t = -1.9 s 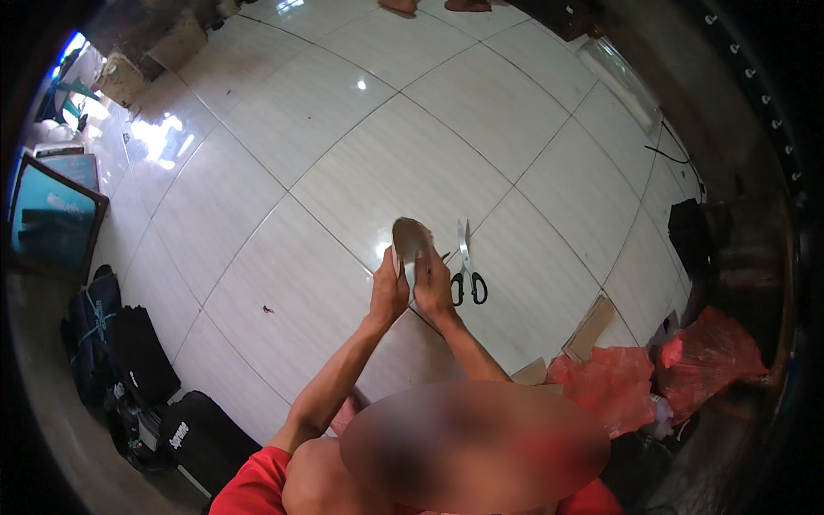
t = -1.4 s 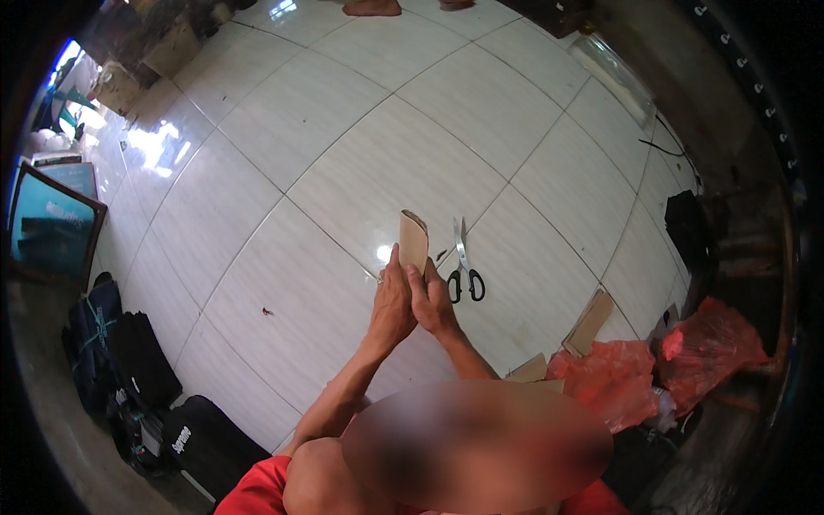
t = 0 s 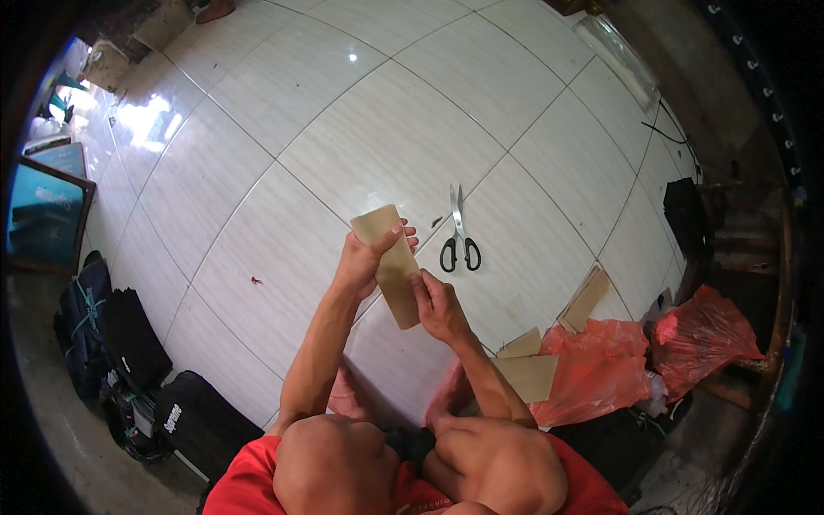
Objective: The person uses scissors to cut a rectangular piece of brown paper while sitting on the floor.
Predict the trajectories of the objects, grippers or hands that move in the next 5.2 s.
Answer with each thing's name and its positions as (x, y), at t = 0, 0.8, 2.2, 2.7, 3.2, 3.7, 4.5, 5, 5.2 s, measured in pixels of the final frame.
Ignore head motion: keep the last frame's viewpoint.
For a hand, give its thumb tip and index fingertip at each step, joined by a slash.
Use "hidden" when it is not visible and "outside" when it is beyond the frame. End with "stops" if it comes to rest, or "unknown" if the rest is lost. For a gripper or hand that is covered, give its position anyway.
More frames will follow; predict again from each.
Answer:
folded brown paper: (393, 267) (418, 286) (472, 244) (392, 294) (334, 278) (329, 274) (317, 277) stops
black-handled scissors: (458, 229) (458, 229) (458, 229) (458, 229) (456, 230) (456, 234) (451, 231) (408, 282) (415, 276)
left hand: (400, 226)/(402, 220) (410, 241)/(411, 254) (396, 331)/(394, 351) (384, 257)/(399, 269) (273, 258)/(340, 242) (282, 255)/(328, 242) (268, 262)/(310, 242) (264, 267)/(310, 241) (269, 273)/(323, 238)
right hand: (413, 276)/(421, 287) (432, 229)/(435, 242) (492, 181)/(501, 204) (406, 213)/(420, 233) (455, 258)/(470, 249) (454, 265)/(468, 263) (450, 257)/(468, 250) (401, 309)/(399, 305) (386, 303)/(392, 297)

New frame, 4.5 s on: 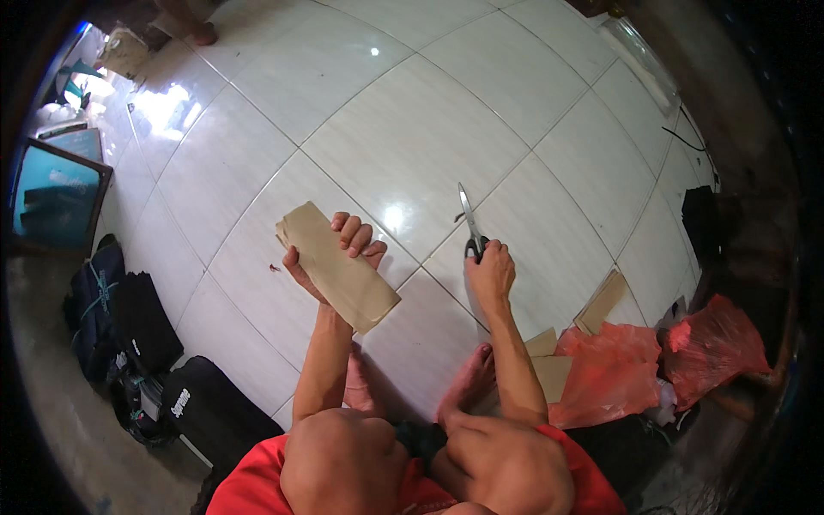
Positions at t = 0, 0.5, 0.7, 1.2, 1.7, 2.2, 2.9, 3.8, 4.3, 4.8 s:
folded brown paper: (337, 267) (332, 261) (338, 260) (351, 222) (337, 227) (360, 228) (361, 230) (358, 232) (371, 241) (360, 241)
black-handled scissors: (472, 228) (436, 273) (441, 268) (423, 281) (399, 316) (397, 300) (397, 305) stops
left hand: (288, 250)/(331, 232) (285, 253)/(333, 230) (290, 259)/(347, 227) (335, 213)/(360, 223) (316, 220)/(343, 233) (341, 225)/(365, 238) (344, 226)/(367, 237) (338, 229)/(361, 232) (342, 233)/(367, 242) (339, 239)/(365, 249)
right hand: (470, 254)/(487, 248) (421, 303)/(418, 299) (405, 296)/(411, 291) (417, 329)/(424, 309) (417, 361)/(415, 359) (399, 345)/(407, 339) (397, 353)/(410, 340) (394, 345)/(402, 345) stops

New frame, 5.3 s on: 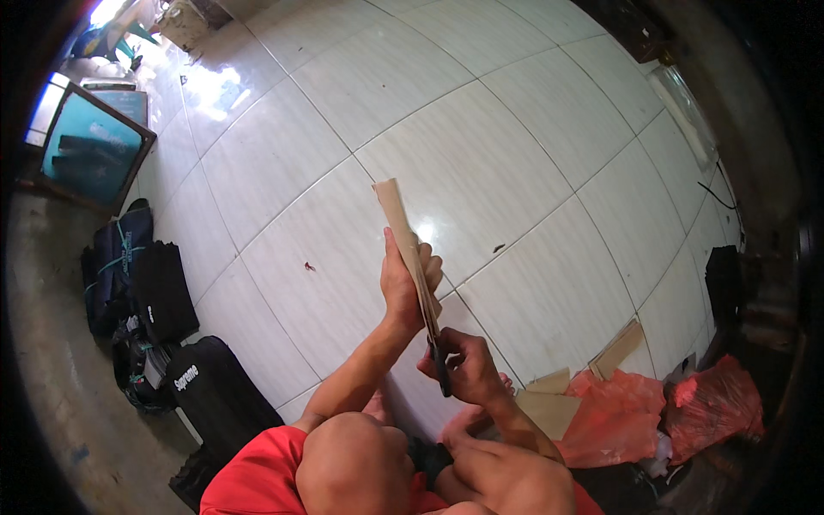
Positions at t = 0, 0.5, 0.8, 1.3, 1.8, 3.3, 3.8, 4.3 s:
folded brown paper: (407, 250) (406, 248) (403, 248) (405, 251) (415, 259) (435, 260) (443, 265) (445, 267)
black-handled scissors: (431, 326) (431, 319) (430, 316) (437, 317) (450, 317) (454, 312) (461, 316) (461, 315)
left hand: (395, 229)/(414, 255) (388, 224)/(409, 254) (388, 233)/(407, 262) (390, 236)/(412, 265) (385, 236)/(423, 256) (411, 234)/(438, 258) (418, 237)/(452, 262) (419, 238)/(449, 260)
right hand: (417, 361)/(432, 357) (427, 365)/(428, 363) (421, 357)/(424, 354) (425, 353)/(435, 355) (451, 361)/(453, 359) (442, 339)/(448, 346) stops

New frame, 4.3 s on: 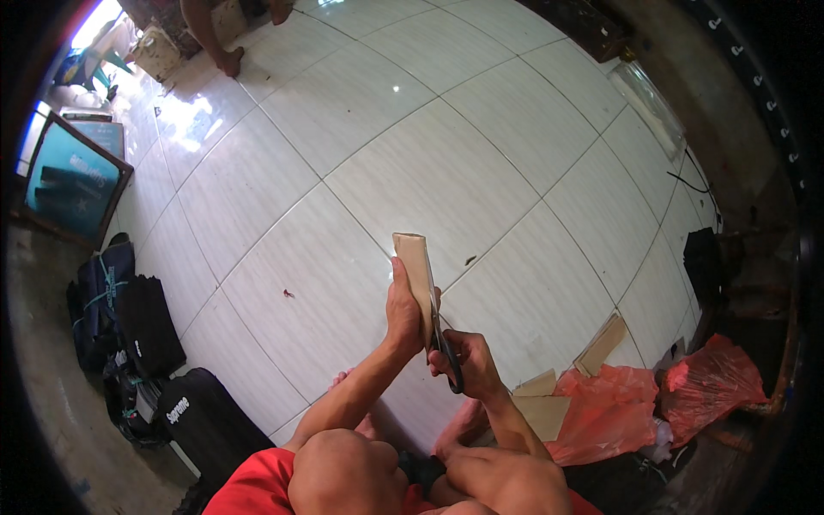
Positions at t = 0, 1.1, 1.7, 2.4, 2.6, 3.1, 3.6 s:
folded brown paper: (418, 283) (414, 287) (421, 297) (417, 306) (424, 320) (435, 339) (453, 360)
black-handled scissors: (438, 328) (437, 326) (441, 322) (437, 315) (490, 295) (533, 416) (546, 409)
left hand: (390, 258)/(422, 277) (383, 263)/(422, 285) (390, 268)/(426, 295) (391, 279)/(430, 296) (411, 282)/(439, 310) (438, 312)/(441, 335) (455, 342)/(459, 345)
right hand: (427, 354)/(432, 357) (427, 353)/(429, 357) (430, 352)/(433, 359) (435, 340)/(437, 353) (470, 318)/(462, 330) (515, 428)/(524, 428) (537, 424)/(545, 427)

